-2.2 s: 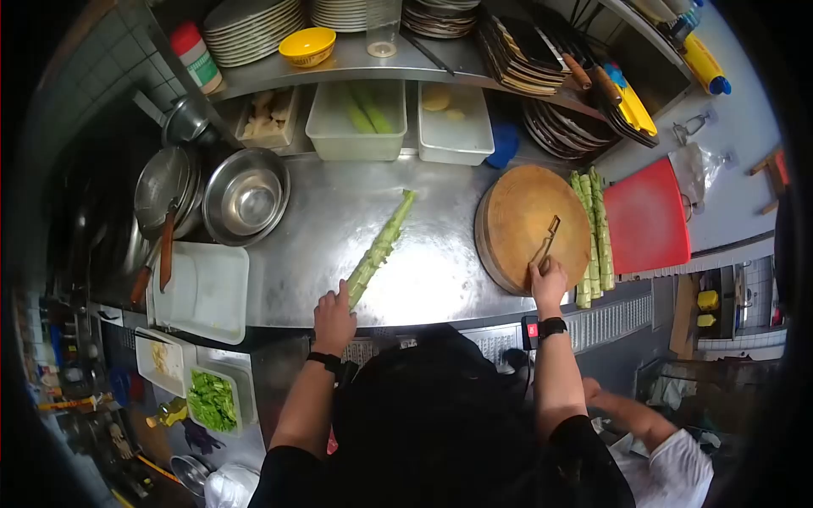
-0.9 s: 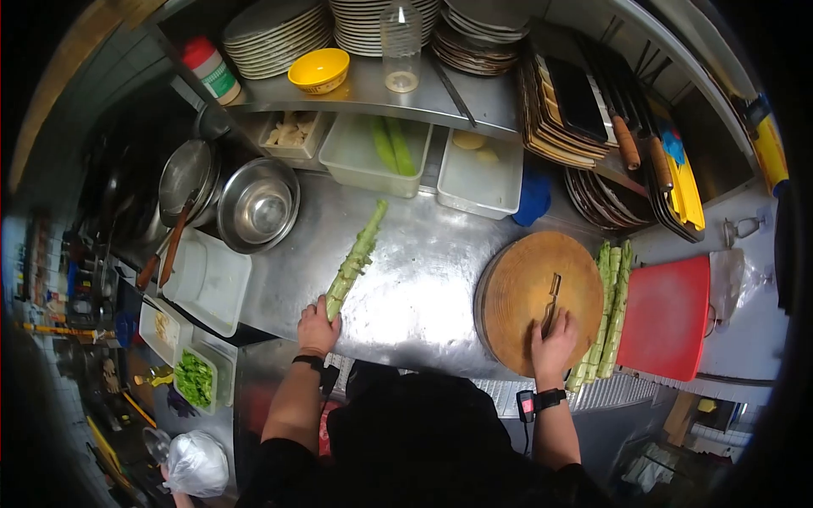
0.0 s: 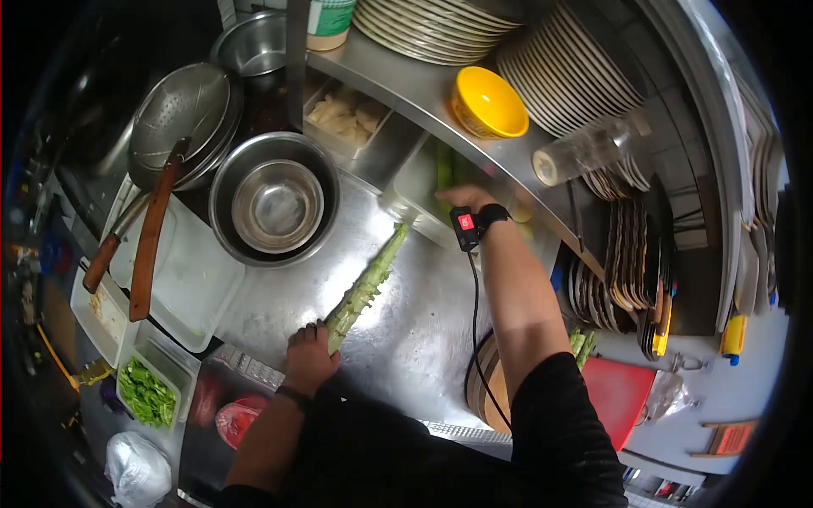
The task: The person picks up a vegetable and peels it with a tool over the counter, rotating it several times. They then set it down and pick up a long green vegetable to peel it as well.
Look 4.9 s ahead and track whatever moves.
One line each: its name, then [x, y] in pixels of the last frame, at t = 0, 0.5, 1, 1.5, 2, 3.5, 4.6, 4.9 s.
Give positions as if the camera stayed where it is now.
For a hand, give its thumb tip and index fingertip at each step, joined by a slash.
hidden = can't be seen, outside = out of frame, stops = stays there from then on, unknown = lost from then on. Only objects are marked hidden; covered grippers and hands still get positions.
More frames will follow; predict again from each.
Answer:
long green celtuce stalk: [363, 290] [366, 289] [366, 288] [366, 286] [363, 289] [354, 284] [393, 333] [396, 341]
metal vegetable peeler: hidden hidden hidden hidden [569, 388] hidden [537, 374] [525, 391]
bunch of peeled green celtuce pieces: [445, 169] [449, 176] [465, 200] [487, 218] [495, 267] [557, 275] [563, 290] [563, 290]
left hand: [335, 352]/[320, 322] [337, 353]/[319, 325] [339, 353]/[323, 322] [336, 352]/[323, 325] [338, 349]/[326, 327] [330, 349]/[319, 327] [341, 379]/[343, 345] [333, 385]/[348, 350]
right hand: [434, 196]/[445, 202] [434, 192]/[442, 196] [458, 169]/[457, 181] [488, 183]/[476, 200] [508, 247]/[490, 259] [556, 291]/[566, 284] [526, 391]/[530, 384] [518, 407]/[522, 396]

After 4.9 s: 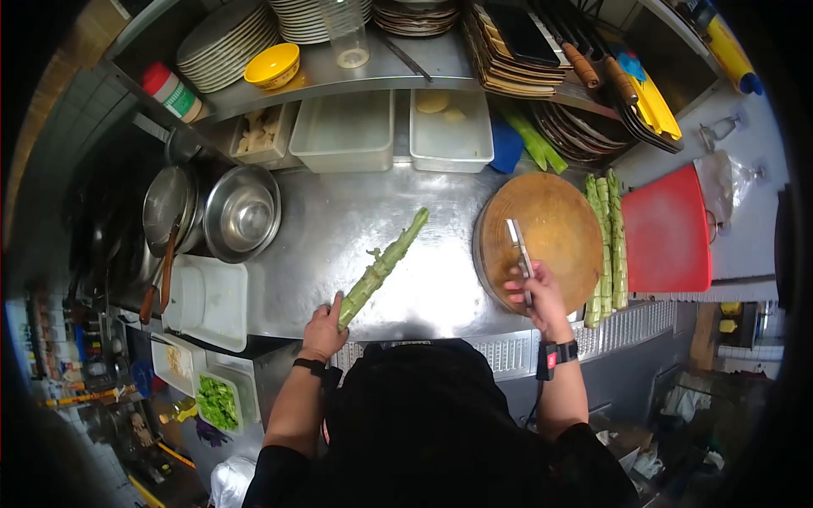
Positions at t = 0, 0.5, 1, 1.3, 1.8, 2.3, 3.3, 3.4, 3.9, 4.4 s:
long green celtuce stalk: [381, 268] [344, 287] [344, 288] [351, 288] stops
metal vegetable peeler: [521, 254] [366, 279] [348, 294] [420, 228] [373, 278] [362, 279] [367, 281] [382, 275] [395, 260] [411, 254]
left hand: [344, 330]/[339, 292] [314, 341]/[313, 306] [319, 341]/[315, 309] [319, 346]/[318, 311] [314, 351]/[324, 314] [312, 347]/[325, 313] [317, 345]/[321, 307] [318, 346]/[322, 308] stops
right hand: [525, 275]/[525, 262] [379, 295]/[373, 271] [372, 308]/[347, 291] [429, 243]/[426, 223] [396, 295]/[373, 275] [388, 297]/[364, 276] [393, 301]/[371, 277] [403, 293]/[383, 270] [415, 281]/[394, 257] [422, 272]/[411, 250]

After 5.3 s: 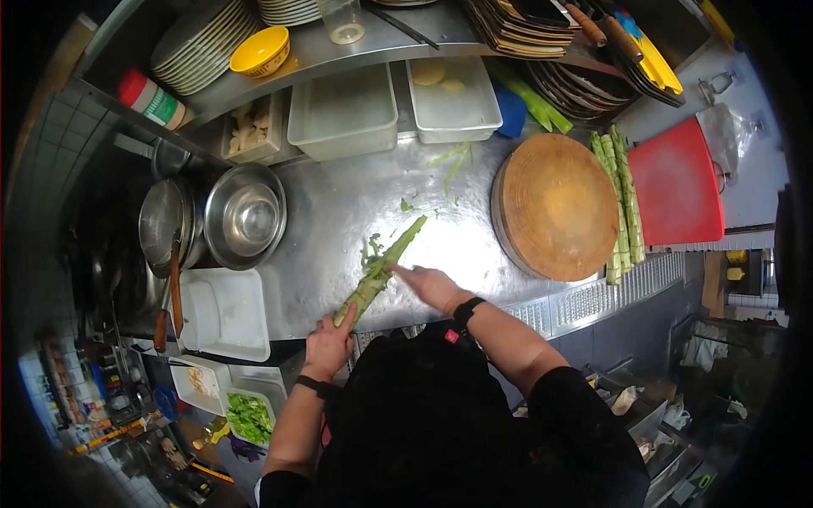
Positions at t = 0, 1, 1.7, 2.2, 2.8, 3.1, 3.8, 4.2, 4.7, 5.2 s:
metal vegetable peeler: [391, 267] [390, 267] [458, 210] [453, 216] [465, 212] [390, 270] [442, 224] [438, 221] [410, 247] [450, 210]
right hand: [417, 282]/[393, 260] [409, 282]/[392, 261] [466, 235]/[460, 209] [460, 242]/[454, 216] [463, 237]/[464, 212] [409, 287]/[393, 267] [440, 250]/[437, 228] [438, 245]/[435, 225] [423, 264]/[411, 243] [452, 226]/[454, 203]

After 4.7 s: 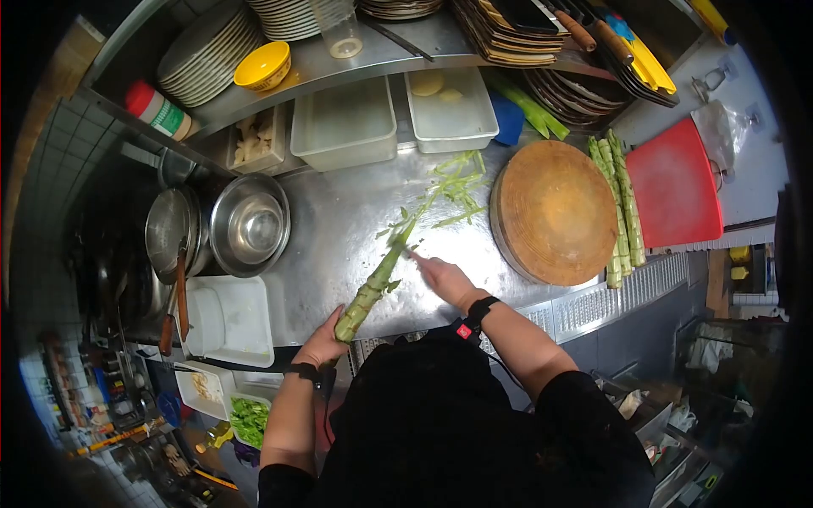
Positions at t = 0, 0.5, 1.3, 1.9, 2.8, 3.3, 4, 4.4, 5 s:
long green celtuce stalk: [377, 279] [373, 277] [340, 262] [340, 262] [332, 253] [381, 288] [398, 274] [396, 274] [382, 261]
metal vegetable peeler: [410, 254] [449, 218] [417, 262] [470, 238] [365, 259] [397, 280] [385, 320] [415, 242] [392, 264]
left hand: [347, 350]/[342, 306] [344, 345]/[344, 310] [392, 274]/[386, 242] [389, 276]/[372, 232] [358, 274]/[345, 251] [352, 349]/[369, 318] [375, 335]/[387, 304] [376, 330]/[386, 304] [368, 311]/[372, 283]
right hand: [423, 271]/[411, 251] [451, 233]/[453, 211] [427, 277]/[417, 258] [462, 257]/[465, 249] [362, 272]/[344, 233] [406, 289]/[388, 269] [419, 334]/[395, 314] [431, 264]/[421, 236] [420, 282]/[401, 259]

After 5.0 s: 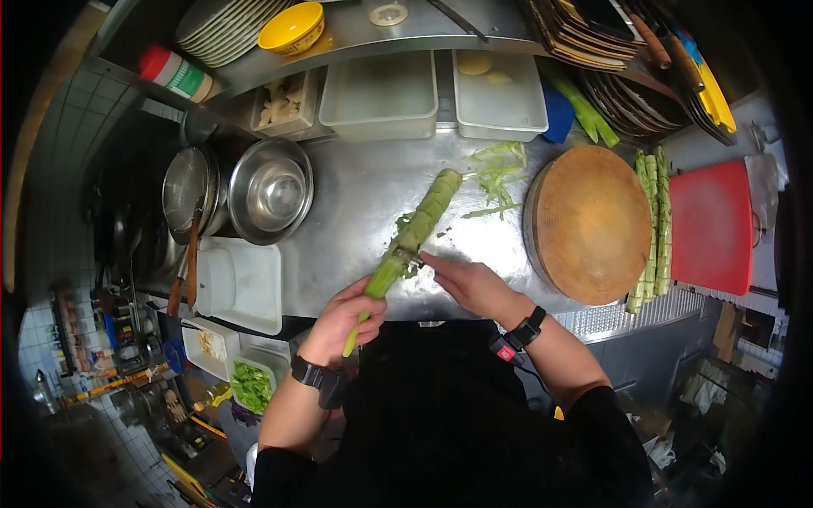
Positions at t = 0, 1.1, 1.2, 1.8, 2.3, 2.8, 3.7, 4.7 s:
long green celtuce stalk: [404, 251] [368, 248] [369, 249] [373, 248] [369, 245] stops
metal vegetable peeler: [414, 258] [403, 231] [450, 185] [398, 231] [398, 222] [372, 258] [457, 200] [445, 194]
left hand: [381, 307]/[390, 276] [329, 305]/[344, 274] [329, 304]/[342, 275] [343, 302]/[352, 266] [336, 304]/[350, 268] [331, 304]/[345, 266] [346, 295]/[349, 263] [335, 290]/[347, 279]
right hand: [440, 281]/[424, 254] [407, 244]/[395, 219] [457, 200]/[456, 180] [410, 252]/[406, 223] [410, 241]/[397, 216] [397, 278]/[378, 254] [456, 213]/[462, 196] [448, 214]/[451, 188]

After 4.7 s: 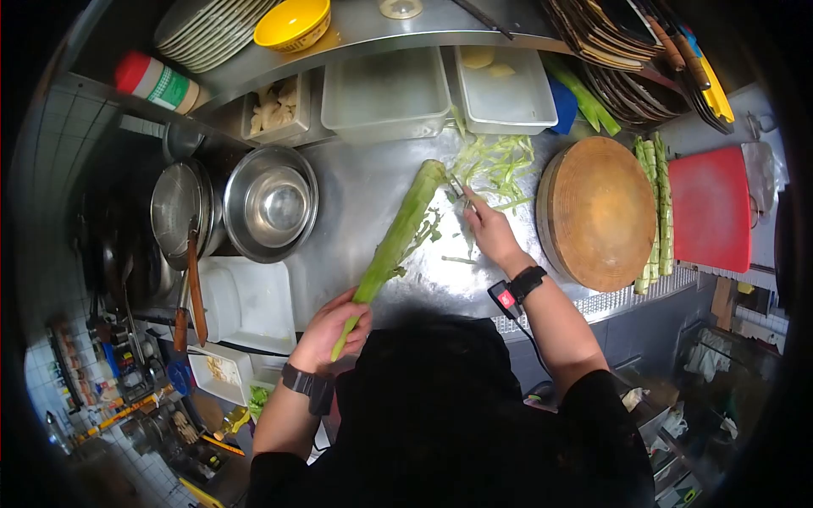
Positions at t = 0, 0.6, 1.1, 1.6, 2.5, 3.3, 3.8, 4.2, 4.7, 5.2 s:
metal vegetable peeler: [461, 194] [471, 197] [470, 207] [431, 237] [439, 207] [393, 284] [408, 271] [457, 223] [456, 218] [462, 198]
left hand: [363, 308]/[372, 294] [370, 324]/[375, 277] [369, 328]/[377, 280] [371, 323]/[380, 278] [362, 330]/[373, 283] [364, 335]/[372, 284] [365, 335]/[371, 285] [365, 336]/[371, 288] [364, 333]/[374, 289] [374, 333]/[382, 288]
right hand: [466, 215]/[467, 187] [480, 208]/[473, 202] [472, 226]/[471, 210] [438, 258]/[421, 234] [454, 227]/[438, 203] [435, 275]/[416, 258] [432, 279]/[410, 255] [467, 239]/[455, 214] [467, 239]/[459, 210] [462, 236]/[454, 217]

